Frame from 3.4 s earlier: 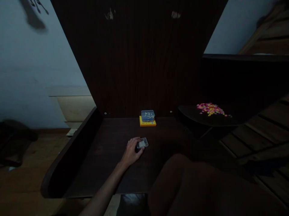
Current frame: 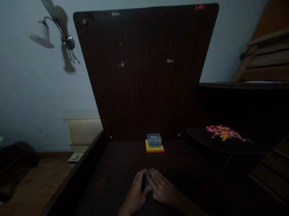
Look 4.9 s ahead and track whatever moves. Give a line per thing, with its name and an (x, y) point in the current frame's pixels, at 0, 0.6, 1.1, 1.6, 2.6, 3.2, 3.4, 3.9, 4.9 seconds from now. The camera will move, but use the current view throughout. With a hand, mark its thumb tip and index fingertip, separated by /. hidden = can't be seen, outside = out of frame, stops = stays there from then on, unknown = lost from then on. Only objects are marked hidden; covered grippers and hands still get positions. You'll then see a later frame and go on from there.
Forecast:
small clear plastic box: (148, 181) (149, 181) (148, 178) (125, 161) (121, 147) (123, 154) (113, 147) (113, 147) (109, 144)
small yellow beads: hidden hidden (148, 180) (126, 164) hidden hidden (121, 154) stops
left hand: (148, 189)/(147, 171) (148, 189)/(149, 173) (147, 187)/(142, 164) (126, 167)/(121, 153) (114, 158)/(122, 148) (113, 162)/(122, 157) (111, 156)/(114, 147) (116, 151)/(111, 143) (112, 147)/(108, 145)
right hand: (152, 191)/(146, 176) (151, 192)/(144, 178) (149, 171)/(146, 161) (143, 165)/(143, 162) (147, 176)/(153, 178) (150, 174)/(157, 177) (151, 173)/(157, 177) stops

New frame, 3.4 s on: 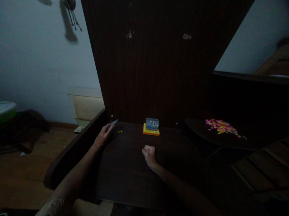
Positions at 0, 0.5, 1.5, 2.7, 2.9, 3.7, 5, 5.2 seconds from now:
larger clear plastic box with hinged lid: (153, 122) (153, 122) (153, 122) (153, 122) (153, 122) (151, 123) (132, 140) (131, 140)
left hand: (110, 132)/(114, 125) (115, 128)/(111, 121) (112, 125)/(109, 123) (123, 133)/(124, 129) (123, 134)/(125, 130) (122, 133)/(124, 130) (135, 146)/(134, 135) (135, 145)/(134, 135)
right hand: (144, 150)/(149, 154) (145, 149)/(149, 153) (145, 149)/(149, 154) (144, 148)/(147, 152) (145, 139)/(148, 143) (152, 126)/(150, 119) (136, 146)/(133, 139) (135, 145)/(132, 138)

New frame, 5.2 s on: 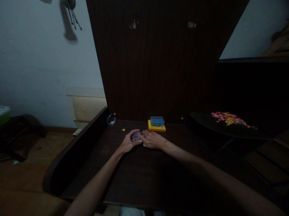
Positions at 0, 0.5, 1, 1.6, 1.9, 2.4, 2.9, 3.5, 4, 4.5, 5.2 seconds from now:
larger clear plastic box with hinged lid: (138, 136) (136, 135) (134, 133) (133, 132) (133, 133) (135, 130) (141, 138) (139, 139) (140, 137) (127, 127) (118, 124)
left hand: (142, 141)/(139, 131) (141, 140)/(137, 129) (139, 137)/(136, 128) (137, 137)/(134, 127) (137, 136)/(134, 126) (135, 135)/(132, 123) (143, 144)/(139, 131) (141, 146)/(141, 136) (142, 144)/(140, 130) (128, 132)/(124, 121) (116, 131)/(118, 121)
right hand: (142, 142)/(138, 135) (141, 139)/(139, 133) (139, 137)/(139, 131) (137, 137)/(137, 133) (137, 136)/(138, 133) (137, 134)/(134, 128) (144, 142)/(140, 136) (143, 145)/(140, 139) (142, 136)/(141, 133) (134, 115)/(133, 116) (122, 133)/(120, 126)

